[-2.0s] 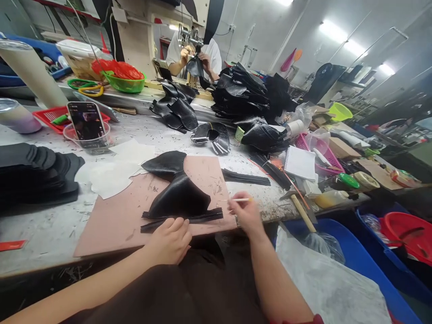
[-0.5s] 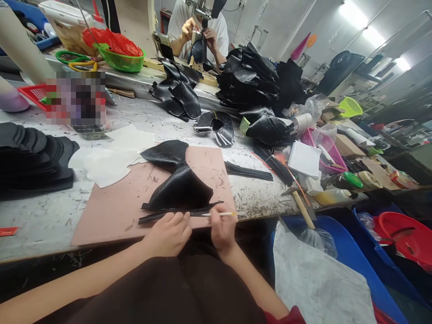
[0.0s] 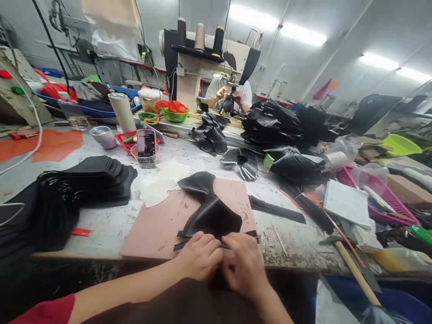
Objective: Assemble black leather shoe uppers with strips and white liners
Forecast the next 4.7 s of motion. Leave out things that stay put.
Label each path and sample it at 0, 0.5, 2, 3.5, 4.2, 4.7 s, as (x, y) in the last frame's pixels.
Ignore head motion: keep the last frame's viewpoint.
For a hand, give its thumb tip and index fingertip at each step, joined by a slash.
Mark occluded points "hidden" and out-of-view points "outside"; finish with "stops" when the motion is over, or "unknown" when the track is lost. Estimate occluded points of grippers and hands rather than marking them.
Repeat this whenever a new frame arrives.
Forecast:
black leather shoe upper: (210, 206) (210, 206) (211, 223) (218, 268) stops
black leather strip: (220, 244) (198, 241) (132, 204) (198, 217) stops
left hand: (215, 259)/(216, 259) (192, 244)/(195, 243) (106, 217)/(102, 205) (195, 233)/(198, 224) (189, 235)/(196, 225) (196, 236)/(198, 226)
right hand: (233, 251)/(229, 237) (206, 249)/(201, 243) (189, 182)/(180, 179) (201, 236)/(203, 238) stops

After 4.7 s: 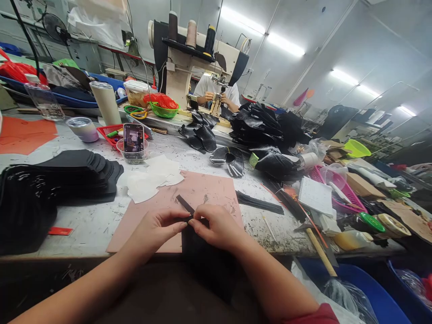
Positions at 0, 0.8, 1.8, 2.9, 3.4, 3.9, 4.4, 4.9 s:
black leather shoe upper: (208, 257) (213, 247) (209, 249) (207, 246) (205, 244) (203, 248) stops
black leather strip: (188, 209) (199, 211) (205, 218) (212, 213) (214, 207) stops
left hand: (189, 225)/(190, 216) (191, 224)/(189, 224) (194, 227)/(200, 229) (212, 220)/(203, 224) (215, 215)/(205, 215) (213, 213)/(208, 215) (212, 211)/(211, 212) (214, 214)/(212, 212)
right hand: (192, 223)/(195, 227) (205, 220)/(209, 222) (215, 220)/(212, 222) (222, 214)/(219, 218) (223, 210)/(224, 215) (220, 211)/(219, 216) (220, 214)/(220, 218) (223, 211)/(226, 216)

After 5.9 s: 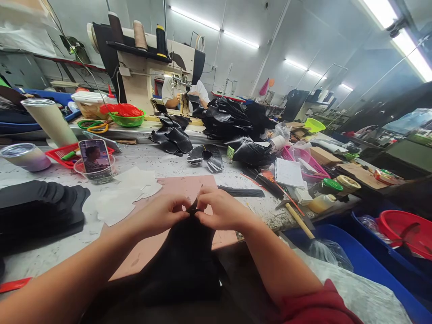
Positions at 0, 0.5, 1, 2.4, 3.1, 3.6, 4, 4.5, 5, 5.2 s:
black leather shoe upper: (185, 257) (185, 259) (187, 259) (164, 133) (170, 135) stops
black leather shoe upper: hidden hidden hidden outside outside outside (13, 212) (65, 200) (157, 240) (152, 249)
left hand: (190, 213)/(191, 217) (189, 211)/(190, 215) (186, 213)/(188, 218) (94, 243)/(101, 233) unknown
right hand: (200, 215)/(202, 216) (198, 215)/(201, 216) (194, 213)/(198, 216) (151, 133)/(149, 125) (125, 221)/(116, 220) (167, 234)/(159, 234) (173, 247)/(165, 249) (160, 243)/(162, 229) (178, 211)/(175, 205) (136, 216)/(134, 215)

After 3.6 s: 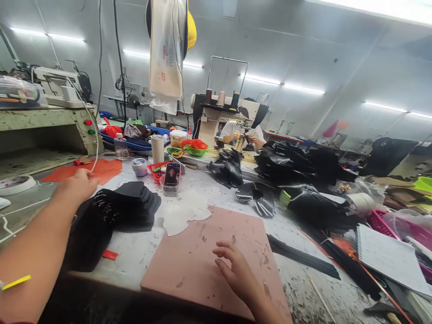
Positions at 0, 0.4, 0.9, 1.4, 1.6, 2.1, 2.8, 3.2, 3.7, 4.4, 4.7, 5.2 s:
black leather shoe upper: (111, 194) (131, 195) (153, 196) (193, 260) (186, 268) (186, 268) (186, 268) (186, 268) (186, 268) (186, 268) (186, 268) (196, 268)
white liner piece: hidden hidden hidden hidden (177, 218) (169, 221) (218, 216) (232, 229) (228, 234) (228, 233) (223, 233) (230, 230)
right hand: (219, 261)/(212, 257) (223, 280)/(215, 276) (215, 268)/(214, 253) (232, 241)/(229, 233) (196, 229)/(194, 228) (171, 221)/(173, 221) (225, 209)/(227, 214) (241, 227)/(238, 216) (237, 232)/(239, 225) (238, 232)/(238, 225) (233, 232)/(223, 227) (229, 265)/(230, 229)

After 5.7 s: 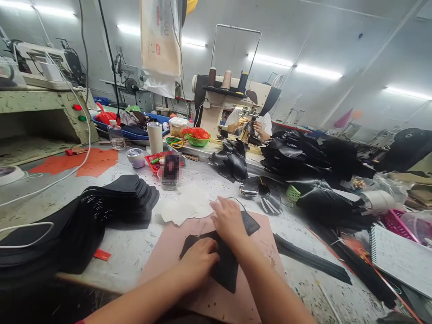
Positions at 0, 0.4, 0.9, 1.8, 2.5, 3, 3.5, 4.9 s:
black leather shoe upper: (223, 252) (220, 243) stops
white liner piece: (184, 207) (175, 215) (212, 183) (203, 253) (193, 310) (195, 265) (196, 263) (207, 244)
bunch of black leather strips: (313, 259) (313, 259) (313, 259) (313, 259) (313, 259) (313, 259) (313, 259) (311, 246)
left hand: (210, 263)/(218, 264) (165, 229)/(171, 230) (168, 224)/(170, 229) (196, 256)/(187, 257) (178, 282)/(181, 284) (184, 261)/(179, 262) (183, 257)/(179, 258) unknown
right hand: (214, 215)/(212, 206) (177, 225)/(178, 222) (218, 184)/(217, 187) (222, 257)/(223, 244) (202, 289)/(210, 280) (206, 258)/(202, 255) (206, 256)/(201, 253) (309, 248)/(304, 245)

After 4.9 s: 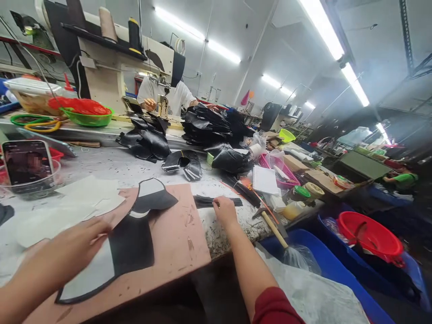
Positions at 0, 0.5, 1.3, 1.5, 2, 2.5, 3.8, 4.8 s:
bunch of black leather strips: (217, 202) (222, 199) (255, 184) (266, 190) (265, 223) (224, 223) (189, 246) (180, 245)
right hand: (215, 204)/(213, 203) (214, 198)/(211, 198) (256, 177)/(258, 178) (277, 183)/(279, 183) (267, 202)/(275, 190) (222, 227)/(222, 221) (193, 253)/(191, 255) (179, 262)/(190, 246)

